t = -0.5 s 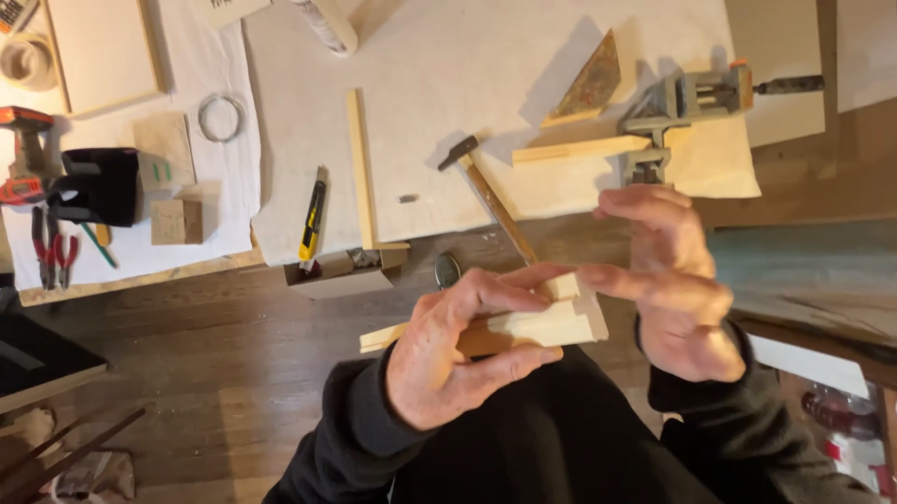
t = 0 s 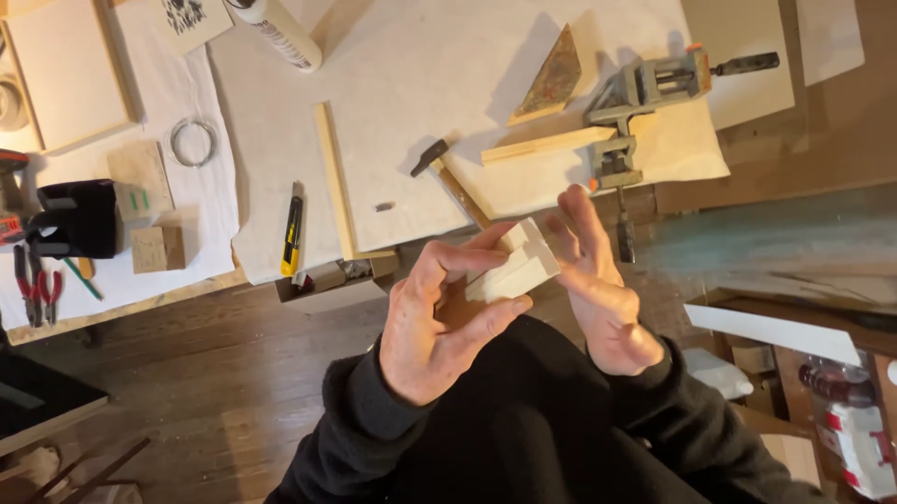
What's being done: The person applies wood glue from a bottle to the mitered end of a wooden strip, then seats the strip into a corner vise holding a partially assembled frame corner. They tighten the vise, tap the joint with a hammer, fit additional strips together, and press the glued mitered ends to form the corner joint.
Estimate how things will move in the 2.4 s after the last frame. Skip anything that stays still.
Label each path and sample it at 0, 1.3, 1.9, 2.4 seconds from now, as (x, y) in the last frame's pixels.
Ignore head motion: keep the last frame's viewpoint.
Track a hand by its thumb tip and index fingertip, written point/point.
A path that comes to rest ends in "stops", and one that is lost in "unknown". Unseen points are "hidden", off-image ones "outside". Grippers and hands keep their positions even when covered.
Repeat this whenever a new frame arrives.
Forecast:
long wooden strip: (502, 281) (586, 139) (640, 65) (647, 53)
short wooden strip: (507, 245) hidden (659, 85) (595, 119)
left hand: (523, 314)/(494, 270) (701, 178)/(684, 180) (705, 118)/(715, 114) (611, 123)/(626, 94)
right hand: (635, 330)/(546, 268) (741, 141)/(730, 114) (641, 91)/(612, 64) (642, 29)/(644, 27)

